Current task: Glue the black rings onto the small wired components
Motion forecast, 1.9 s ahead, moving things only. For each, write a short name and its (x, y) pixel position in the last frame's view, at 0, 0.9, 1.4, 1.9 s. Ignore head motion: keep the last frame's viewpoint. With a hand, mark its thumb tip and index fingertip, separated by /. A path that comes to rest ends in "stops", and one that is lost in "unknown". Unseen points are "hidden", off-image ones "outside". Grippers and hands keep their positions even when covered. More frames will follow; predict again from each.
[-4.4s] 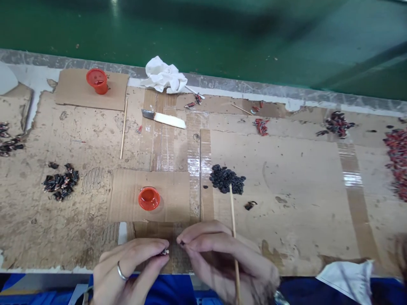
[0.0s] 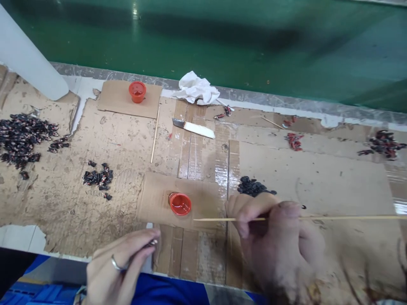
long wooden skewer: (300, 218) (280, 236) (284, 227) (287, 220)
small dark wired component: (153, 243) (190, 244) (189, 243) (190, 247)
left hand: (152, 248)/(164, 239) (182, 243)/(192, 244) (182, 242)/(191, 242) (173, 251)/(190, 244)
right hand: (284, 203)/(242, 226) (266, 219)/(239, 245) unknown

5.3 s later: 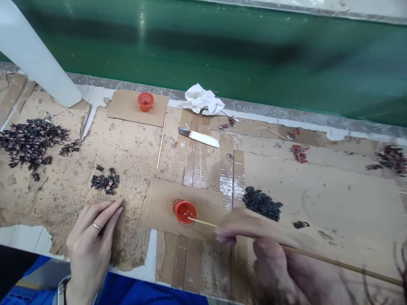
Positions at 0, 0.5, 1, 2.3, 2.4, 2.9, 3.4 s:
long wooden skewer: (296, 250) (280, 244) (309, 249) outside (385, 276) (287, 225) (295, 275)
small dark wired component: (121, 202) (146, 224) (182, 253) (200, 257) (201, 257) (201, 255) (208, 272)
right hand: (253, 231)/(215, 236) (220, 218)/(200, 229) (290, 236)/(247, 249) (339, 236)/(300, 219) (321, 228)/(289, 215) (256, 207)/(247, 199) (234, 253)/(243, 260)

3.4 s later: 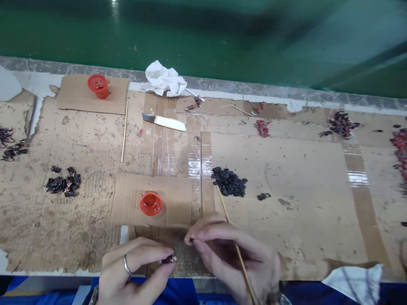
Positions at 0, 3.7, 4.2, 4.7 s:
long wooden skewer: (237, 250) (237, 270) (243, 272) (249, 274)
small dark wired component: (169, 259) (175, 256) (177, 254) (180, 252)
small black ring: (191, 240) (181, 256) (184, 255) (187, 254)
right hand: (190, 237)/(192, 245) (185, 259)/(184, 260) unknown

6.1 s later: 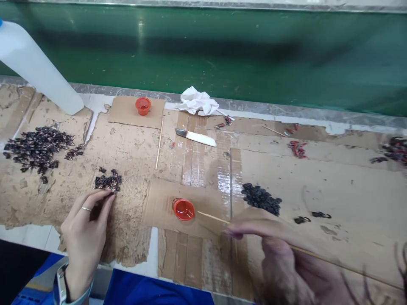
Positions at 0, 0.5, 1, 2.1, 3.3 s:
long wooden skewer: (299, 249) (260, 230) (294, 230) (346, 289) (293, 236)
small dark wired component: (113, 191) (135, 215) (165, 248) (200, 259) (212, 257)
right hand: (249, 223)/(223, 230) (205, 211)/(194, 224) (262, 222)/(227, 239) (304, 268)/(271, 267) (251, 219)/(275, 252)

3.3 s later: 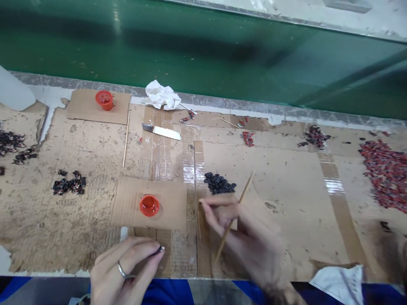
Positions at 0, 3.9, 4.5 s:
long wooden skewer: (235, 216) (228, 234) (211, 220)
small dark wired component: (160, 250) (239, 206) (239, 206)
small dark wired component: hidden (79, 203) (95, 213)
left hand: (154, 251)/(159, 249) (77, 212)/(76, 207) (87, 223)/(95, 208)
right hand: (206, 206)/(222, 232) (193, 220)/(172, 226) (167, 206)/(159, 223)

